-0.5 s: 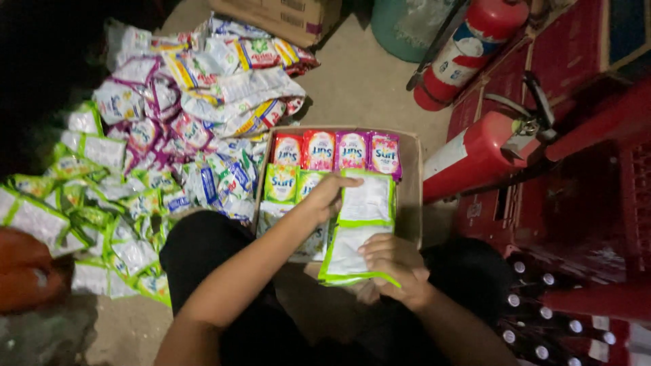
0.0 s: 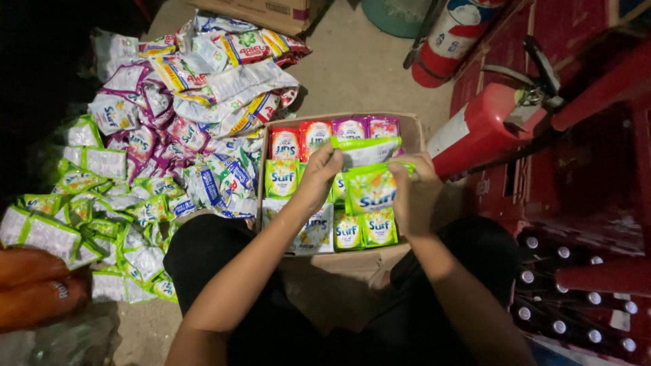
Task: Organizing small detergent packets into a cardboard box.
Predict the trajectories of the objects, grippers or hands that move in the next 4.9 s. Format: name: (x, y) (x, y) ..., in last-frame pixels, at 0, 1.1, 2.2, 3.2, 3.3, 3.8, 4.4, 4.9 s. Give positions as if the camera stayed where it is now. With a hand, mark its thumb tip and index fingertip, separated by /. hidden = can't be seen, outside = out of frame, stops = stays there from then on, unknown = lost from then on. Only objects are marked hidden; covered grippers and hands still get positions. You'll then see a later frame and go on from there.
strip of green Surf detergent packets: (369, 178) (362, 178) (360, 182) (351, 188) (352, 187) (350, 195) (372, 197) (376, 187)
left hand: (344, 156)/(353, 148) (353, 162)/(354, 158) (354, 162)/(351, 146) (340, 168)/(343, 161) (338, 163)/(341, 161) (315, 156)/(347, 167) (351, 157)/(358, 148) (356, 165)/(373, 173)
right hand: (395, 165)/(394, 163) (375, 162)/(381, 137) (378, 164)/(375, 154) (364, 169)/(367, 161) (368, 164)/(370, 159) (374, 211)/(367, 205) (396, 171)/(396, 174) (387, 158)/(384, 164)

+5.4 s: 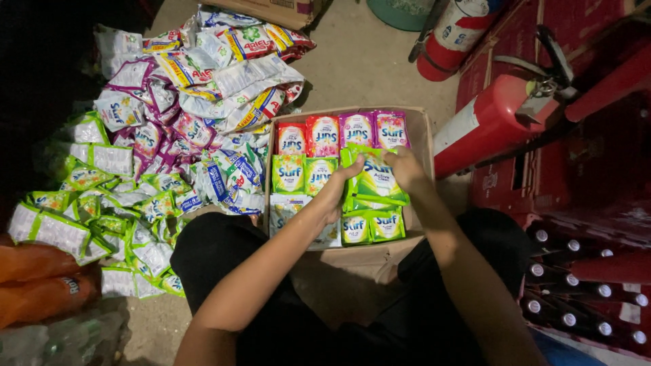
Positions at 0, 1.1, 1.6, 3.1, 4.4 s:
strip of green Surf detergent packets: (374, 179) (361, 165) (371, 144) (366, 179) (364, 212)
left hand: (362, 156)/(377, 170) (350, 151)/(364, 153) (338, 143)/(319, 137) (370, 166)/(372, 163) (357, 186)/(340, 181)
right hand: (382, 152)/(376, 154) (419, 129)/(385, 135) (398, 141)/(382, 132) (409, 144)/(382, 155) (374, 185)/(361, 188)

